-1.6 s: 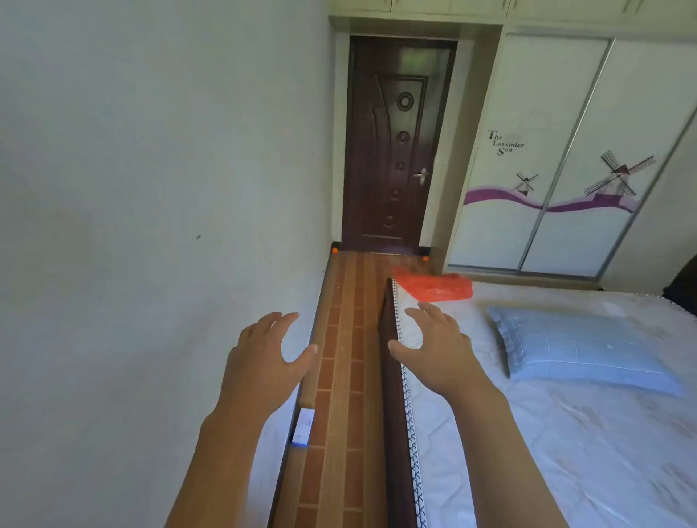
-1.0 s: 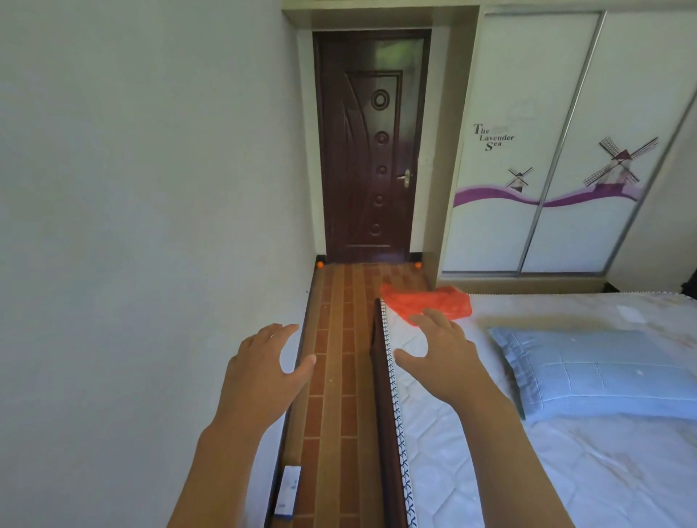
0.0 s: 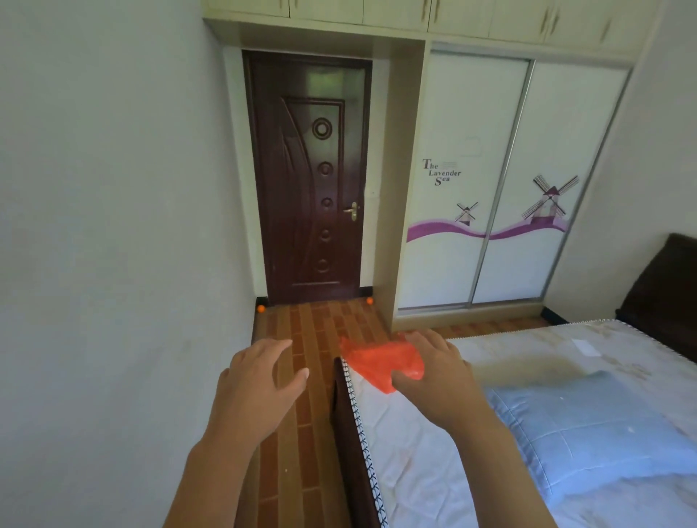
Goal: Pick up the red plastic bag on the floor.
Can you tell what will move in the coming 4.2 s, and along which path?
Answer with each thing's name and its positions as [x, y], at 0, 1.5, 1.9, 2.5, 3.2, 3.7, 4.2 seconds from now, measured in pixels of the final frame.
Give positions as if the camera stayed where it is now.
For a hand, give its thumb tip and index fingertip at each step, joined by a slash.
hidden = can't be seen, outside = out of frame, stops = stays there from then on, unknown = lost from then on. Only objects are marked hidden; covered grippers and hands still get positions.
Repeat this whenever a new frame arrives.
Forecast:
left hand: [308, 364]/[289, 334] [322, 245]/[312, 235] [327, 234]/[320, 226] [297, 214]/[292, 207] [285, 198]/[279, 194] [303, 188]/[298, 184] [346, 185]/[347, 181]
right hand: [395, 372]/[402, 335] [364, 248]/[371, 242] [367, 238]/[374, 232] [334, 216]/[339, 217] [315, 201]/[322, 196] [326, 191]/[333, 186] [363, 191]/[374, 188]

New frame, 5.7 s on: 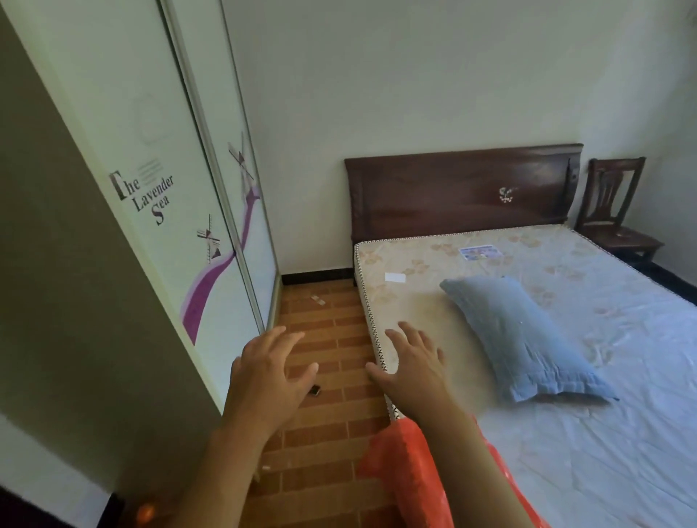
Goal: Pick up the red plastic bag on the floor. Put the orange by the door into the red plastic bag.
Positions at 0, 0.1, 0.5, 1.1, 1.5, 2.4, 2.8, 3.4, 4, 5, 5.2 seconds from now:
red plastic bag: [412, 474] [412, 474] [412, 474] [412, 474] [412, 474] [412, 474] [412, 474] [412, 474] [455, 481] [365, 397] [348, 389]
left hand: [319, 364]/[303, 332] [329, 358]/[311, 328] [365, 304]/[349, 278] [395, 295]/[397, 276] [388, 310]/[400, 287] [419, 407]/[421, 380] [389, 464]/[392, 435] [367, 479]/[360, 442] [367, 463]/[365, 461] [334, 342]/[334, 340] [316, 317]/[316, 315]
right hand: [370, 361]/[384, 329] [372, 355]/[386, 325] [400, 314]/[412, 288] [430, 334]/[459, 323] [426, 360]/[464, 357] [458, 465]/[490, 476] outside outside outside [395, 372]/[394, 379] [372, 334]/[371, 342]

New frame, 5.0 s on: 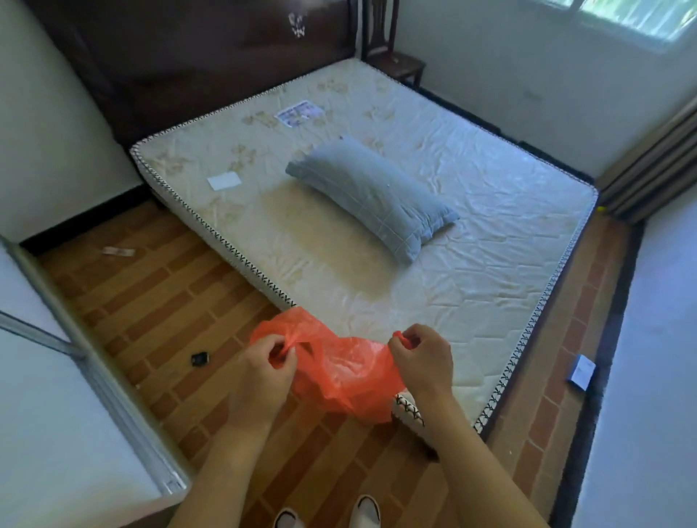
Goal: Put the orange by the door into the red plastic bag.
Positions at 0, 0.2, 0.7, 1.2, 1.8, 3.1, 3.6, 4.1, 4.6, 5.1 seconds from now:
red plastic bag: [338, 368] [311, 385] [222, 400] [156, 387] outside hidden hidden hidden outside outside
left hand: [292, 350]/[290, 348] [247, 340]/[247, 339] [96, 346]/[92, 341] [22, 407]/[10, 411] outside unknown
right hand: [395, 337]/[398, 346] [358, 315]/[360, 327] [236, 271]/[242, 284] [138, 283]/[151, 291] outside unknown

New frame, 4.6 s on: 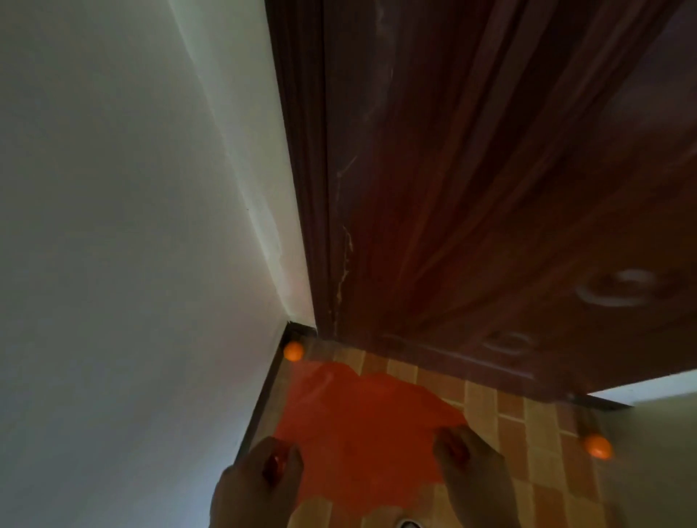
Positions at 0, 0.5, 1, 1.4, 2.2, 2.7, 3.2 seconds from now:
red plastic bag: [365, 435] [357, 428] [337, 419] [334, 420] [341, 414] [361, 430] [361, 426]
left hand: [301, 454]/[297, 446] [319, 390]/[316, 395] [307, 390]/[307, 390] [301, 395]/[304, 386] [322, 400]/[319, 375] [343, 407]/[335, 375] [345, 418]/[328, 393]
right hand: [432, 442]/[435, 447] [397, 397]/[402, 387] [362, 432]/[364, 414] [337, 403]/[339, 362] [360, 409]/[361, 407] [386, 405]/[388, 411] [396, 421]/[394, 413]

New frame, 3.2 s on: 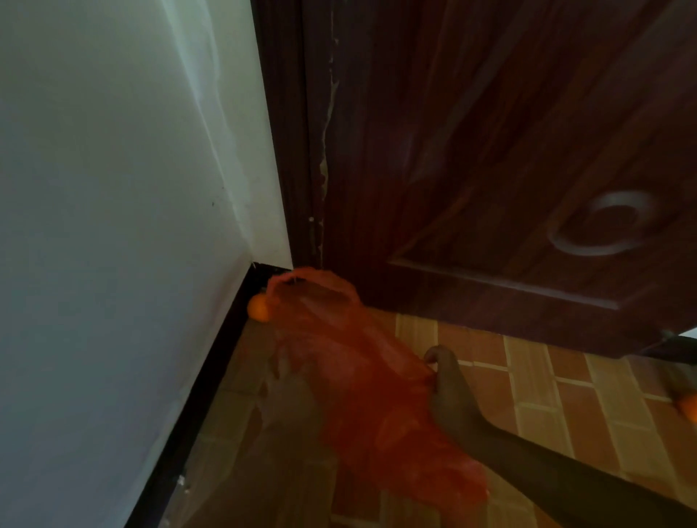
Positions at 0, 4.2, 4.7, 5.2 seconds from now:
red plastic bag: [370, 392] [332, 407] [341, 421] [341, 426]
right hand: [425, 379]/[423, 364] [361, 369]/[355, 344] [387, 427]/[375, 374] [341, 387]/[333, 330]

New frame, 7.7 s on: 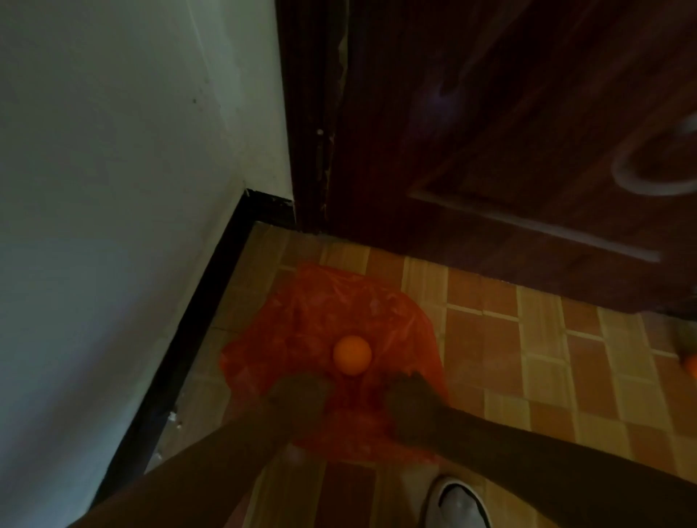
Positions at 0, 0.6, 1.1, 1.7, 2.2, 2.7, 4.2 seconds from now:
red plastic bag: [338, 354] [342, 366] [344, 374] [575, 277] hidden hidden outside
orange: [352, 355] [352, 355] [353, 365] [567, 315] hidden hidden outside
right hand: [379, 424]/[376, 397] [391, 369]/[395, 371] [361, 349]/[360, 350] outside unknown

